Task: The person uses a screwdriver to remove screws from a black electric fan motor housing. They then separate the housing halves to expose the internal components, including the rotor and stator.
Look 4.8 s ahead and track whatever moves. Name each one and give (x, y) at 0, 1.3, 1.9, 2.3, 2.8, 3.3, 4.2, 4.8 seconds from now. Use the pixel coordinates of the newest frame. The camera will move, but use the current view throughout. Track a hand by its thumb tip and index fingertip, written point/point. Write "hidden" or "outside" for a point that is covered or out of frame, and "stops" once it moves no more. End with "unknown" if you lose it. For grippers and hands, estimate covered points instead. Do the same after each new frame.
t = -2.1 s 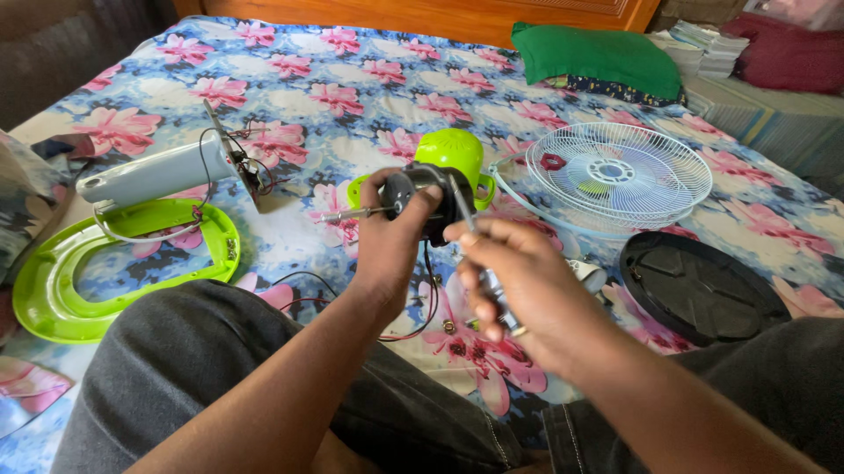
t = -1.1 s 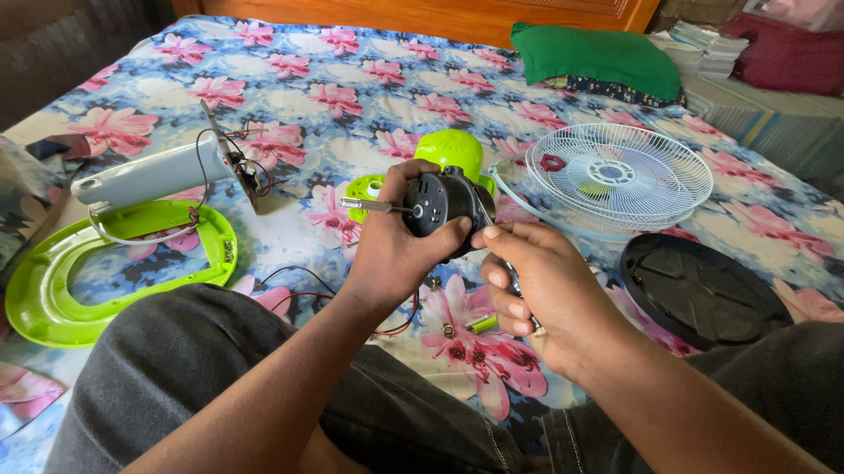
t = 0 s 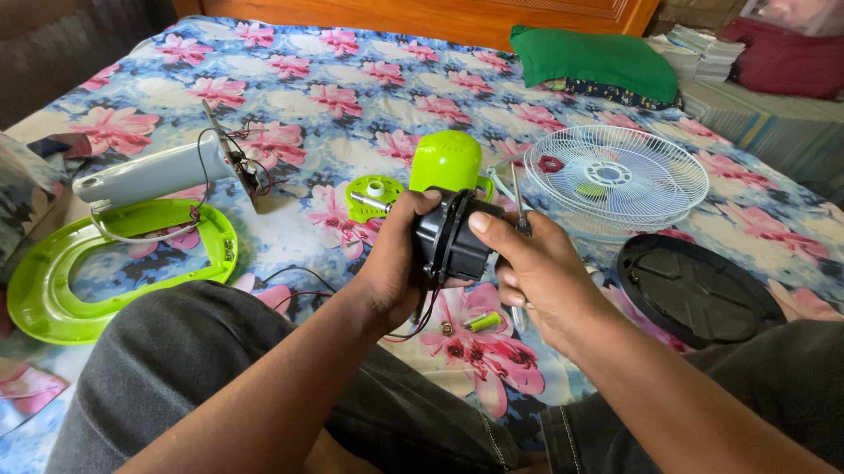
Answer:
black fan motor with metal shaft and wires: (437, 233) (377, 223) (372, 225) (371, 225) (374, 227) (378, 225) (392, 228) (380, 225)
black motor housing cover: (472, 241) (370, 188) (365, 190) (364, 190) (368, 192) (381, 190) (389, 191) (365, 190)
clear-handled screwdriver: (522, 224) (480, 287) (479, 286) (479, 286) (477, 285) (466, 282) (489, 273) (494, 266)
left hand: (429, 193)/(471, 209) (355, 200)/(407, 182) (354, 201)/(403, 179) (353, 206)/(399, 178) (356, 205)/(400, 176) (350, 208)/(407, 181) (369, 193)/(435, 187) (368, 186)/(411, 181)
right hand: (482, 221)/(485, 230) (462, 263)/(455, 280) (464, 259)/(445, 276) (465, 256)/(449, 277) (463, 256)/(447, 277) (459, 257)/(441, 272) (474, 241)/(458, 256) (484, 231)/(465, 254)

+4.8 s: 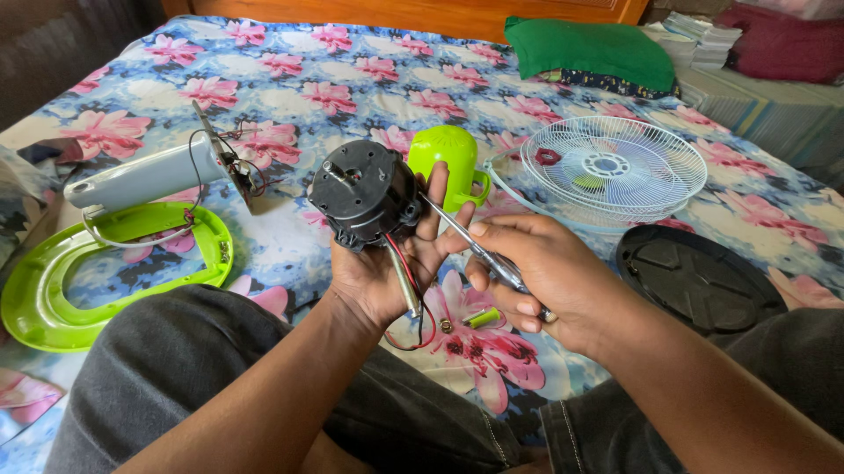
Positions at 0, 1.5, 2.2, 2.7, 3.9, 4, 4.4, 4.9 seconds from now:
black fan motor with metal shaft and wires: (374, 221) (403, 233) (412, 236) (427, 251) (419, 215) (419, 215) (378, 204) (383, 224)
black motor housing cover: (359, 186) (392, 199) (398, 205) (447, 227) (541, 179) (541, 180) (541, 177) (504, 219)
clear-handled screwdriver: (492, 261) (499, 252) (506, 246) (492, 217) (560, 238) (560, 238) (565, 237) (545, 213)
left hand: (361, 182)/(405, 176) (386, 189)/(458, 192) (404, 192)/(456, 209) (404, 213)/(458, 213) (383, 180)/(432, 189) (385, 170)/(427, 182) (346, 171)/(377, 192) (362, 187)/(374, 222)
right hand: (480, 225)/(461, 249) (486, 216)/(473, 242) (498, 217)/(487, 238) (432, 266)/(487, 209) (592, 165)/(515, 197) (588, 158)/(508, 192) (598, 149)/(542, 209) (500, 224)/(528, 221)

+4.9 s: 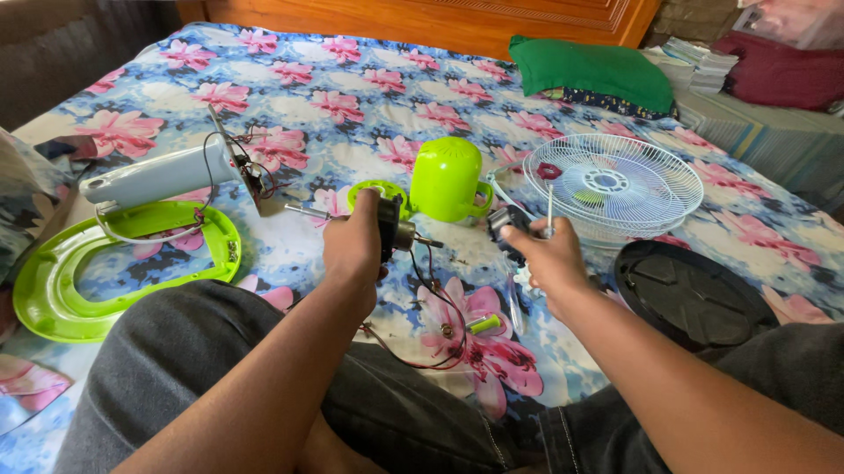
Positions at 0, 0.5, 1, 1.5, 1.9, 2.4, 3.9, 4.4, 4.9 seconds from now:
black fan motor with metal shaft and wires: (392, 229) (388, 236) (401, 226) (457, 206) (448, 206) (417, 223) (396, 224) stops
black motor housing cover: (509, 228) (497, 271) (496, 269) (494, 266) stops
clear-handled screwdriver: (550, 224) (519, 236) (482, 215) (498, 215) (503, 209) (510, 218) (468, 283) (467, 283) (464, 274)
left hand: (373, 192)/(382, 227) (355, 207)/(394, 223) (376, 205)/(400, 205) (440, 222)/(437, 195) (390, 179)/(439, 230) (396, 196)/(423, 205) (366, 220)/(404, 205) (368, 217)/(401, 201) (372, 209)/(402, 199)
right hand: (505, 233)/(533, 230) (487, 256)/(517, 240) (460, 230)/(458, 232) (449, 232)/(468, 217) (462, 237)/(466, 203) (500, 216)/(491, 189) (468, 269)/(452, 293) (468, 271)/(452, 293) (465, 277)/(466, 288)

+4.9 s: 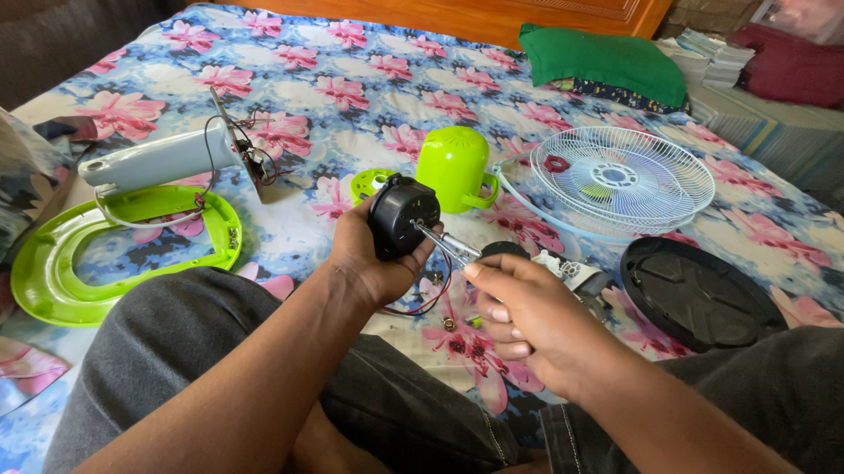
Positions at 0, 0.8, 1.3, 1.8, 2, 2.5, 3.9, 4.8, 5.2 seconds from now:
black fan motor with metal shaft and wires: (404, 215) (413, 212) (413, 214) (407, 207) (406, 200) (403, 199) (406, 181) (408, 185) (406, 189)
left hand: (378, 200)/(409, 191) (390, 190)/(421, 190) (390, 190)/(417, 193) (384, 182)/(415, 180) (380, 180)/(408, 174) (379, 174)/(412, 173) (373, 156)/(409, 152) (377, 169)/(412, 158) (379, 180)/(419, 167)
right hand: (472, 270)/(472, 282) (479, 281)/(469, 307) (469, 276)/(488, 307) (471, 272)/(460, 298) (485, 263)/(452, 288) (476, 273)/(459, 285) (496, 261)/(457, 265) (495, 256)/(456, 269) (489, 261)/(454, 275)

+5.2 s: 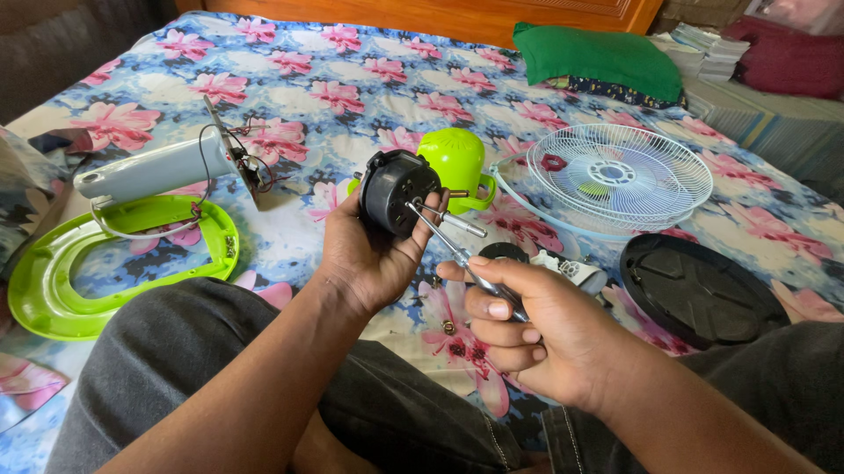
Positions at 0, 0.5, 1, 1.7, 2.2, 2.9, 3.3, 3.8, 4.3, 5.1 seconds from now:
clear-handled screwdriver: (476, 273) (470, 263) (469, 260) (481, 263) (483, 284) (479, 288) (486, 283) (478, 284) (480, 291) (482, 292)
left hand: (371, 184)/(411, 170) (370, 169)/(407, 162) (369, 158)/(407, 154) (369, 158)/(408, 153) (372, 162)/(410, 162) (373, 158)/(413, 162) (382, 157)/(416, 164) (374, 160)/(414, 163) (379, 163)/(417, 171) (384, 164)/(422, 171)
right hand: (481, 263)/(447, 277) (493, 258)/(453, 263) (466, 281)/(455, 272) (500, 252)/(451, 261) (482, 267)/(443, 298) (487, 274)/(476, 291) (484, 272)/(484, 296) (470, 276)/(468, 286) (472, 282)/(476, 294) (478, 281)/(467, 297)

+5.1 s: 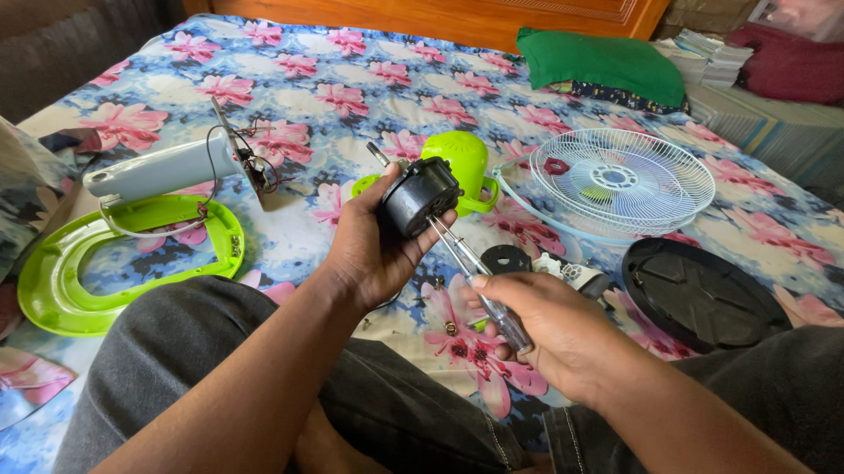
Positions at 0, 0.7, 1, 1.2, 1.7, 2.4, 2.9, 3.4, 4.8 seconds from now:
black fan motor with metal shaft and wires: (418, 196) (418, 203) (426, 208) (437, 217) (458, 238) (296, 161) (285, 162) (283, 169) (380, 188)
clear-handled screwdriver: (485, 292) (484, 316) (480, 266) (462, 263) (473, 267) (501, 274) (447, 303) (417, 253) (471, 220)
left hand: (389, 164)/(426, 171) (385, 178)/(421, 175) (390, 188)/(438, 187) (403, 193)/(452, 202) (427, 210)/(454, 215) (243, 147)/(284, 135) (234, 149)/(275, 140) (237, 153)/(267, 146) (350, 176)/(387, 157)
right hand: (482, 281)/(470, 297) (456, 304)/(463, 312) (447, 278)/(449, 274) (436, 271)/(444, 269) (451, 282)/(446, 280) (474, 291)/(471, 296) (437, 322)/(439, 330) (403, 272)/(407, 276) (483, 223)/(479, 241)

